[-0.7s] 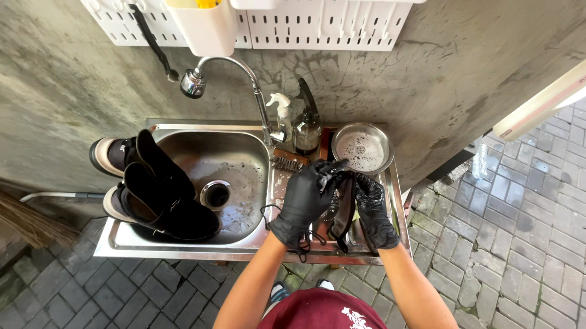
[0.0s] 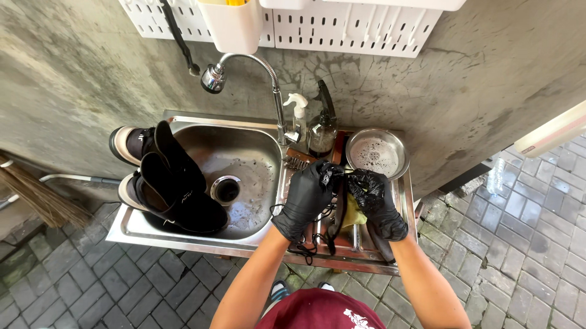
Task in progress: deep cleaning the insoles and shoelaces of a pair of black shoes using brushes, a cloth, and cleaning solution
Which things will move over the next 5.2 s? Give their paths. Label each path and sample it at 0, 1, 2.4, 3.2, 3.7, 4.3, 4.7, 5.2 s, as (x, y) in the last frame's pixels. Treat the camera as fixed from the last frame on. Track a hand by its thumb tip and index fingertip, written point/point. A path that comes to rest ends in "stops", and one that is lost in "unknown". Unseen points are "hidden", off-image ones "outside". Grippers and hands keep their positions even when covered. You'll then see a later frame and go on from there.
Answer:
black shoelace: (331, 183) (322, 183) (328, 181) (329, 181) (331, 184) (323, 165) (334, 176) (335, 177)
left hand: (337, 174)/(340, 170) (324, 174)/(323, 163) (317, 169)/(310, 162) (326, 168)/(328, 165) (336, 182)/(336, 175) (261, 144)/(261, 142) (330, 172)/(336, 163) (313, 171)/(316, 168)
right hand: (345, 182)/(346, 179) (343, 182)/(344, 178) (340, 180)/(340, 179) (338, 181)/(338, 180) (338, 182)/(339, 181) (362, 179)/(362, 178) (345, 172)/(349, 172) (349, 184)/(350, 180)

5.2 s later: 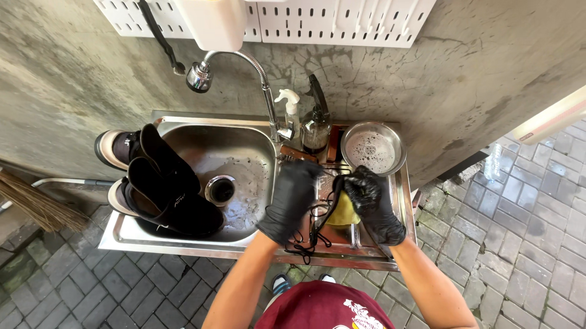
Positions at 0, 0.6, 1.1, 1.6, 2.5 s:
black shoelace: (330, 175) (329, 173) (328, 175) (310, 164) (331, 178)
yellow and grey cloth: (342, 207) (342, 203) (340, 205) (358, 208) (341, 204)
left hand: (307, 170)/(310, 166) (316, 172)/(317, 164) (310, 172)/(311, 173) (216, 141)/(220, 144) (324, 174)/(319, 172)
right hand: (344, 181)/(345, 178) (336, 174)/(343, 172) (340, 183)/(341, 179) (378, 184)/(378, 186) (344, 181)/(344, 179)

